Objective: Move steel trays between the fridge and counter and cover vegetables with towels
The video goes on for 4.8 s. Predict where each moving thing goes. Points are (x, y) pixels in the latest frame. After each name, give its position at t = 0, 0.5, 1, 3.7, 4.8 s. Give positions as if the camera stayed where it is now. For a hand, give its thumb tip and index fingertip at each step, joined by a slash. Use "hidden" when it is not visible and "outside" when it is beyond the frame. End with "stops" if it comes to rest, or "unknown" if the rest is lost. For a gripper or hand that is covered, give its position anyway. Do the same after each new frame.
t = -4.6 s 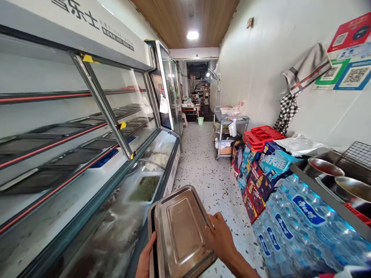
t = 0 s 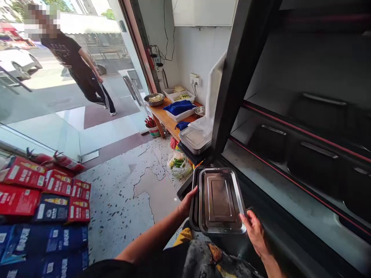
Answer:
stack of steel trays: (214, 201) (201, 212) (188, 211) (299, 210) (302, 209)
steel tray: (222, 200) (250, 170) (237, 154) (241, 159) (241, 159)
left hand: (197, 187)/(208, 193) (190, 198)/(200, 206) (173, 200)/(184, 206) (280, 199)/(276, 200) (281, 213)/(279, 212)
right hand: (238, 214)/(246, 222) (262, 182)/(264, 187) (245, 158)/(245, 160) (315, 227)/(311, 234) (363, 237)/(369, 242)

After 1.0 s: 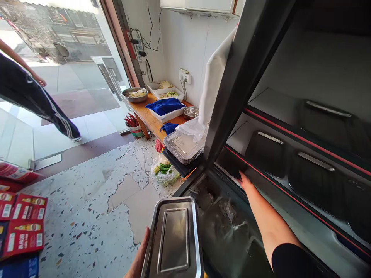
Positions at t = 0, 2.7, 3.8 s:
stack of steel trays: (174, 241) (298, 229) (300, 226)
steel tray: (232, 164) (237, 170) (237, 170)
left hand: (155, 227)/(170, 232) (278, 216)/(273, 215) (280, 233)/(276, 229)
right hand: (240, 167)/(239, 168) (316, 249)/(311, 255) (356, 251)/(361, 257)

